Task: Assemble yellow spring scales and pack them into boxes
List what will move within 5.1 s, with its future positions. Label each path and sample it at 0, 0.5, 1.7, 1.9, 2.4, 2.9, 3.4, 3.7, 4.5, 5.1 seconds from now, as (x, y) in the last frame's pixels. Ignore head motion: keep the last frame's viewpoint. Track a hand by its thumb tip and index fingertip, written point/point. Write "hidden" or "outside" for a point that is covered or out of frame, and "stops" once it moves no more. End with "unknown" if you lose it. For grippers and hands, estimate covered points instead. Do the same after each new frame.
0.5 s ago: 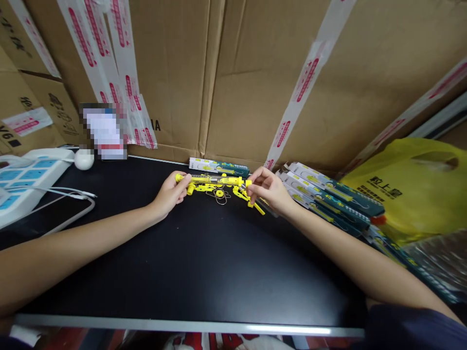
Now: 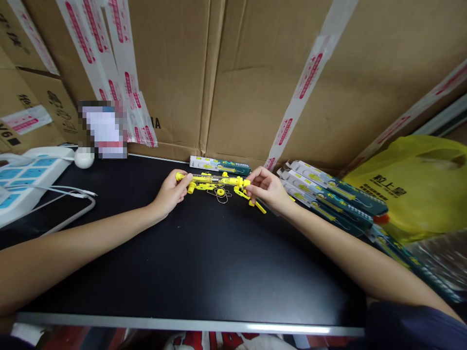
right hand: (244, 187)/(252, 182) (243, 188)/(250, 183) (244, 183)/(247, 192) (245, 179)/(248, 194) (244, 180)/(247, 194) (243, 184)/(247, 190) (244, 184)/(247, 188) (244, 180)/(246, 195) (242, 185)/(246, 190) (242, 184)/(247, 190)

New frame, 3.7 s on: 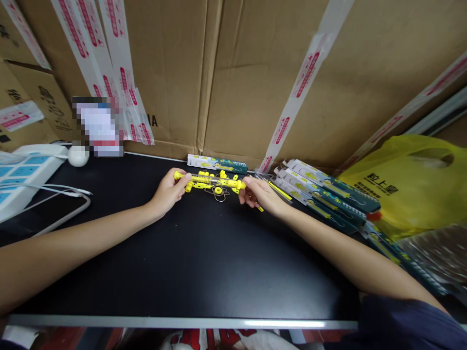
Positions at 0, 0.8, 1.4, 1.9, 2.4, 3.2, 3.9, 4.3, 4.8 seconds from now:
small yellow plastic cap: (244, 186) (242, 185) (241, 185) (240, 195) (237, 191) (239, 188) stops
right hand: (242, 178)/(244, 193) (240, 183)/(244, 189) (240, 182)/(245, 189) (238, 186)/(242, 187) (237, 191)/(241, 186) (240, 186)/(241, 183) (241, 184)/(244, 187) (240, 185)/(243, 191) (240, 184)/(244, 192)

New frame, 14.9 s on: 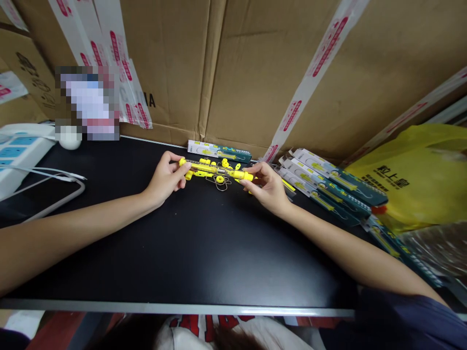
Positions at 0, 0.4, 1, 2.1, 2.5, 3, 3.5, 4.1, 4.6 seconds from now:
left hand: (190, 165)/(181, 162) (188, 161)/(183, 161) (187, 160)/(177, 161) (187, 162)/(177, 162) (188, 161)/(178, 162) (188, 160)/(190, 157) (187, 161)/(180, 158) (188, 162)/(176, 162) (188, 163)/(177, 162)

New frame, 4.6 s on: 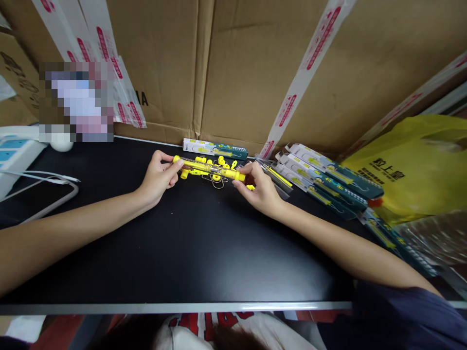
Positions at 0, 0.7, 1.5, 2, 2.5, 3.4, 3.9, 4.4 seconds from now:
yellow spring scale: (208, 168) (209, 167) (209, 168) (209, 168) (209, 168) (213, 176) (192, 199) (184, 193)
small yellow plastic cap: (242, 177) (242, 175) (244, 176) (242, 176) (243, 176) (246, 164) (223, 173) (205, 160)
left hand: (183, 162)/(171, 161) (182, 162)/(171, 161) (182, 162)/(172, 161) (182, 163)/(172, 161) (182, 163)/(173, 161) (203, 187)/(205, 177) (209, 191)/(212, 177) (199, 174)/(201, 169)
right hand: (234, 183)/(239, 177) (236, 180)/(240, 174) (235, 180)/(240, 173) (235, 181)/(241, 177) (236, 183)/(240, 176) (238, 172)/(240, 162) (225, 193)/(221, 176) (222, 185)/(225, 187)

